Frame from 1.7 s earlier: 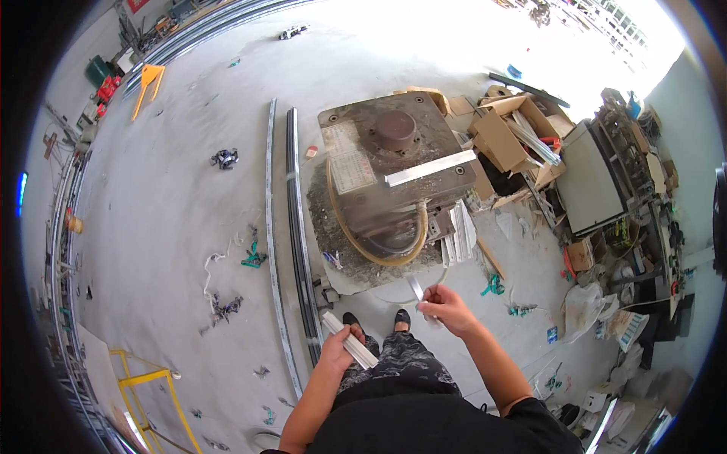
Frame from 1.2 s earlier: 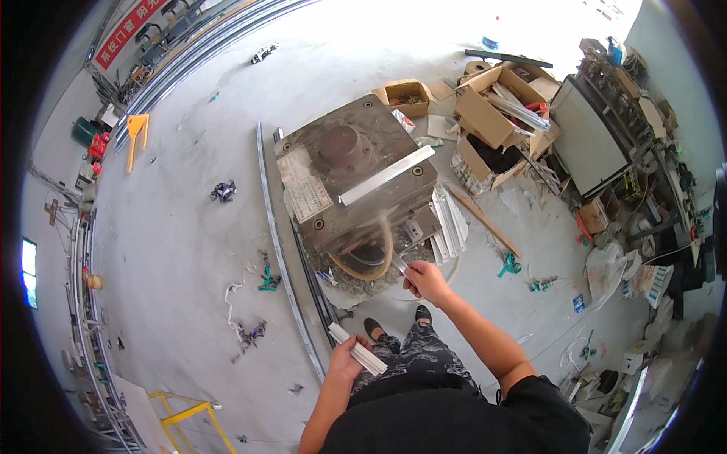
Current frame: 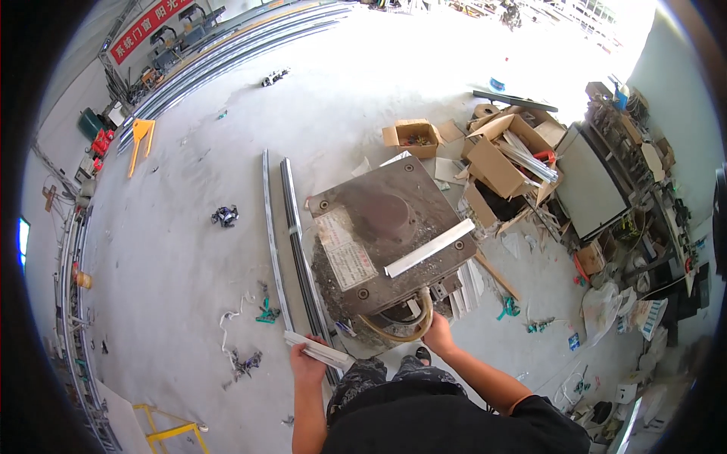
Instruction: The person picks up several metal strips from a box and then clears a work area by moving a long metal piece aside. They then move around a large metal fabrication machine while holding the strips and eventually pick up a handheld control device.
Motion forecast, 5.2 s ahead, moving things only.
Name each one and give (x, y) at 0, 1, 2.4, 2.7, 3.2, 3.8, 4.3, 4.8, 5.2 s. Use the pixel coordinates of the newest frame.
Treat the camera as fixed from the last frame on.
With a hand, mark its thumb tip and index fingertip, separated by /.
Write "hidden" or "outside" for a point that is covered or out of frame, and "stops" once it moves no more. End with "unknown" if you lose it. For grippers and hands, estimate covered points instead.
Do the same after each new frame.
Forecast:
bundle of short aluminum strips: (318, 351) (388, 385) (414, 369) (408, 364) (407, 369) (347, 373) (360, 376) (368, 377) (373, 380)
short aluminum strip: (428, 311) (413, 321) (453, 297) hidden hidden hidden hidden hidden hidden
short aluminum strip: hidden hidden hidden (422, 359) (418, 360) (424, 342) (424, 317) (414, 320) (412, 317)
left hand: (304, 343)/(307, 337) (381, 374)/(384, 370) (415, 359)/(417, 353) (413, 353)/(412, 348) (402, 355)/(412, 354) (329, 359)/(335, 359) (348, 362)/(354, 362) (357, 363)/(363, 365) (362, 367)/(367, 368)
right hand: (419, 318)/(419, 325) (414, 324)/(416, 330) (457, 305)/(458, 297) (428, 374)/(434, 363) (430, 372)/(430, 371) (441, 351)/(440, 345) (432, 325)/(431, 335) (417, 328)/(414, 337) (412, 324)/(409, 332)

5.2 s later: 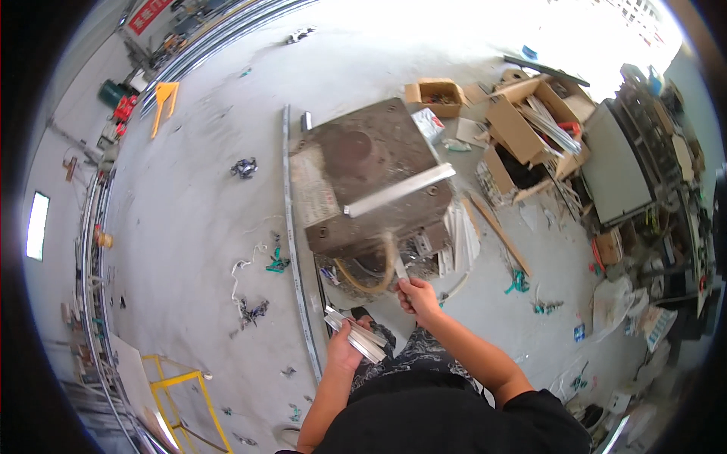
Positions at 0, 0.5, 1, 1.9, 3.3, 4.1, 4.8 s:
bundle of short aluminum strips: (356, 335) (314, 301) (323, 308) (353, 353) (352, 337) (303, 285) (348, 329)
short aluminum strip: (402, 274) (414, 272) (413, 271) (414, 272) (401, 267) (417, 274) (401, 275)
left hand: (346, 320)/(352, 321) (303, 287)/(311, 289) (313, 292)/(321, 296) (342, 337)/(351, 341) (344, 321)/(353, 325) (303, 277)/(305, 270) (345, 319)/(343, 317)
right hand: (401, 280)/(398, 289) (415, 284)/(413, 292) (408, 280)/(412, 283) (410, 273)/(414, 280) (402, 269)/(400, 274) (412, 265)/(412, 286) (405, 290)/(410, 299)

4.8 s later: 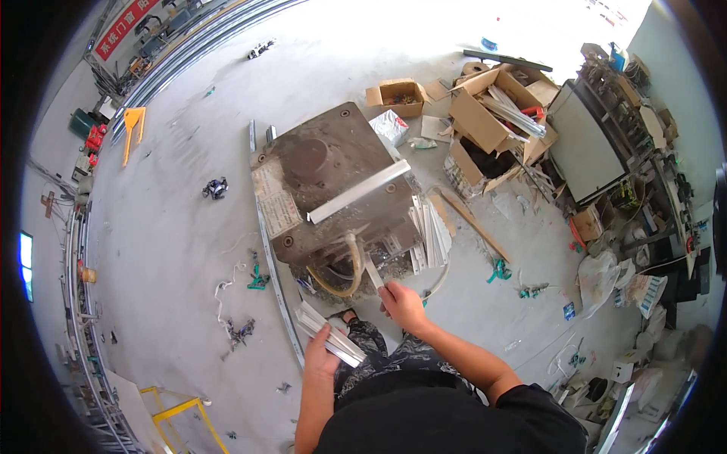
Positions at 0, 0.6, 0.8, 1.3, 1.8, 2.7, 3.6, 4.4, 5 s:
bundle of short aluminum strips: (331, 336) (353, 349) (341, 346) (349, 337) (348, 339) (345, 345) (316, 313) (353, 354) (344, 327)
short aluminum strip: (376, 277) (377, 278) (391, 305) hidden hidden hidden hidden hidden hidden
short aluminum strip: hidden hidden hidden hidden (392, 285) (380, 278) (379, 274) (376, 272) (387, 320)
left hand: (326, 327)/(324, 325) (354, 338)/(352, 336) (340, 333)/(340, 333) (353, 328)/(350, 328) (354, 322)/(354, 323) (345, 327)/(344, 328) (309, 298)/(314, 297) (344, 342)/(351, 341) (360, 332)/(356, 331)
right hand: (381, 291)/(387, 300) (383, 291)/(389, 296) (403, 325)/(407, 329) (425, 287)/(434, 289) (405, 297)/(406, 308) (390, 290)/(388, 302) (384, 286)/(388, 290) (379, 277)/(387, 277) (409, 302)/(416, 295)

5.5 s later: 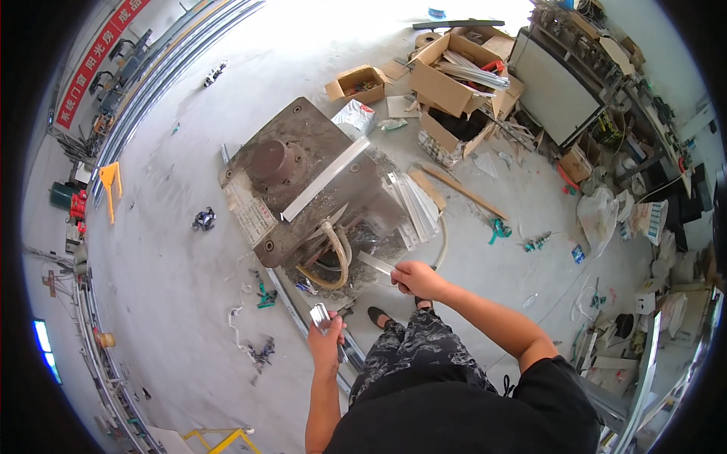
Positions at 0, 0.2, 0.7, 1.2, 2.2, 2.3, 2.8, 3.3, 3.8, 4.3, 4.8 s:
bundle of short aluminum strips: (323, 319) (329, 320) (345, 333) (316, 319) (327, 329) (342, 338) (336, 334) (341, 323) (361, 320) (343, 333) (358, 333)
short aluminum strip: (381, 266) (375, 254) (365, 259) (382, 257) (371, 258) (370, 261) (376, 264) (421, 204) hidden hidden hidden
short aluminum strip: hidden hidden hidden hidden hidden hidden hidden hidden (378, 305) (383, 257) (367, 260)
left hand: (338, 319)/(332, 316) (344, 321)/(338, 319) (338, 322)/(344, 317) (310, 312)/(310, 306) (312, 317)/(319, 313) (330, 326)/(334, 322) (328, 323)/(332, 321) (339, 316)/(341, 309) (361, 304)/(366, 297) (334, 321)/(335, 316) (348, 323)/(349, 320)
right hand: (394, 274)/(398, 286) (384, 260)/(389, 273) (367, 263)/(371, 276) (377, 263)/(380, 274) (377, 267)/(378, 272) (377, 266)/(382, 271) (383, 276)/(392, 277) (428, 218)/(437, 215) (391, 318)/(402, 318) (396, 264)/(402, 277) (372, 269)/(371, 282)

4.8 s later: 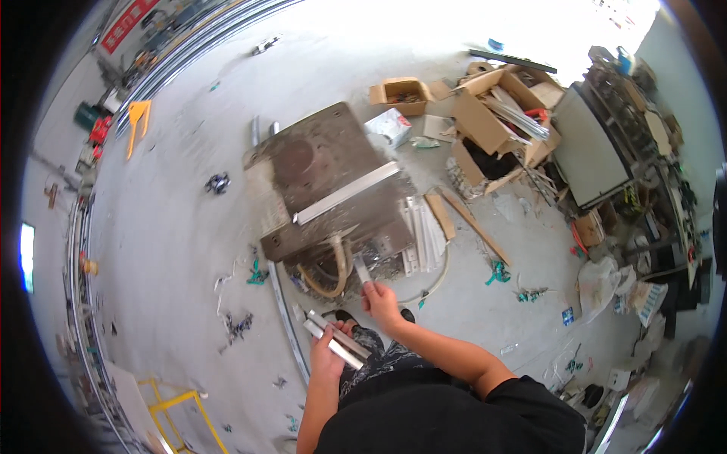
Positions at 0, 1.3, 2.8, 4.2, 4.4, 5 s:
bundle of short aluminum strips: (336, 339) (340, 338) (295, 311) (285, 310) (272, 304) (329, 333)
short aluminum strip: (363, 274) (367, 280) (373, 283) (387, 276) (380, 275) (368, 277)
left hand: (329, 328)/(331, 325) (333, 323)/(338, 321) (308, 309)/(309, 310) (280, 296)/(286, 294) (267, 289)/(272, 288) (327, 319)/(334, 318)
right hand: (367, 283)/(362, 295) (370, 277)/(373, 276) (387, 297)/(392, 304) (380, 282)/(380, 293) (385, 285)/(384, 293) (376, 291)/(378, 298)

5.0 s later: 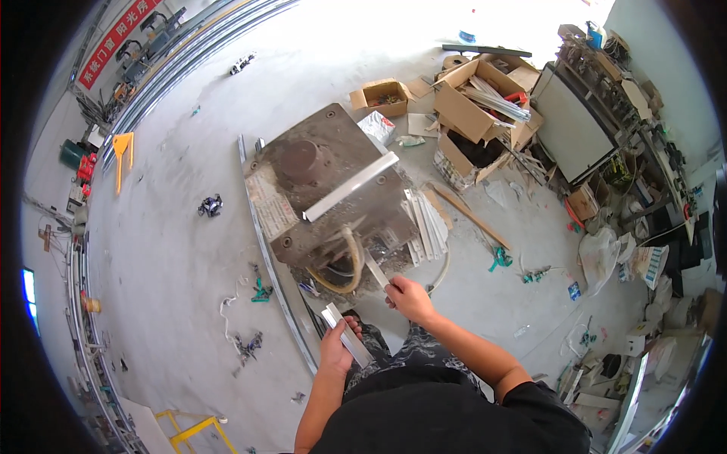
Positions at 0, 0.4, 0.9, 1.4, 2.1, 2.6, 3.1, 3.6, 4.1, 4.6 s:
bundle of short aluminum strips: (346, 335) (361, 359) (354, 354) (370, 323) (345, 334) (352, 330) (317, 311) (331, 317) (364, 317) (384, 318)
short aluminum strip: (378, 274) (378, 273) (435, 279) hidden hidden hidden hidden hidden hidden hidden
short aluminum strip: hidden hidden hidden (383, 319) (389, 270) (375, 273) (384, 270) (387, 279) (380, 276) (379, 274)
left hand: (342, 321)/(349, 319) (354, 346)/(361, 344) (351, 342)/(356, 340) (368, 309)/(376, 304) (331, 324)/(343, 320) (338, 320)/(349, 317) (305, 300)/(315, 299) (334, 301)/(341, 308) (372, 312)/(382, 316) (391, 299)/(394, 301)
right hand: (388, 286)/(390, 293) (390, 290)/(395, 292) (437, 299)/(441, 301) (402, 323)/(411, 321) (402, 281)/(403, 296) (380, 283)/(379, 297) (393, 284)/(392, 297) (389, 283)/(388, 294) (382, 277)/(388, 279) (383, 281)/(390, 284)

